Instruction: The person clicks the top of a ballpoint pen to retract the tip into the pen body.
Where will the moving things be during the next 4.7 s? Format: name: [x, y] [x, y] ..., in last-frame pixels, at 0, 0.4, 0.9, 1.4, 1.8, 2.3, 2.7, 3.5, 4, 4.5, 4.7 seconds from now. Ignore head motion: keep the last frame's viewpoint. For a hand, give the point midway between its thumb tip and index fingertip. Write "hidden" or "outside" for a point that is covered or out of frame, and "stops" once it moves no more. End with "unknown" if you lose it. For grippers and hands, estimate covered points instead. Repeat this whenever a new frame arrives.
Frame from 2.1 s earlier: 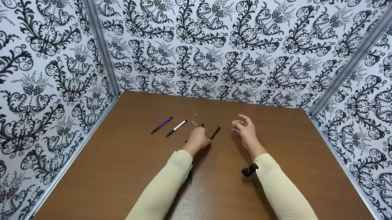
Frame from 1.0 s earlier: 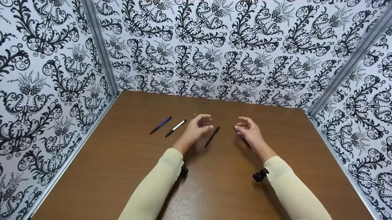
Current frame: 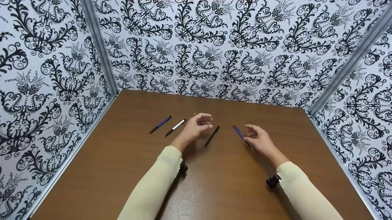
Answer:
blue ballpoint pen with black grip: [243, 137] [243, 137] [242, 137] [242, 137] [241, 138] [242, 138] [241, 135] [234, 130] [232, 129] [230, 127] [229, 127]
left hand: [213, 123] [213, 124] [213, 123] [213, 123] [213, 124] [214, 124] [214, 124] [217, 123] [221, 122] [222, 120] [221, 119]
right hand: [246, 133] [246, 137] [246, 141] [246, 142] [247, 143] [248, 143] [247, 140] [241, 135] [237, 134] [235, 132] [233, 132]

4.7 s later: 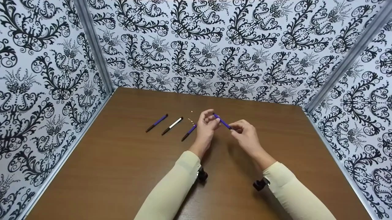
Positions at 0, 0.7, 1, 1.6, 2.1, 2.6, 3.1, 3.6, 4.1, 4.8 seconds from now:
left hand: [218, 117] [217, 115] [218, 115] [218, 114] [218, 114] [217, 114] [217, 114] [217, 113] [212, 113] [204, 112]
right hand: [231, 130] [229, 129] [228, 128] [228, 128] [228, 127] [228, 128] [229, 128] [230, 128] [234, 130] [238, 134]

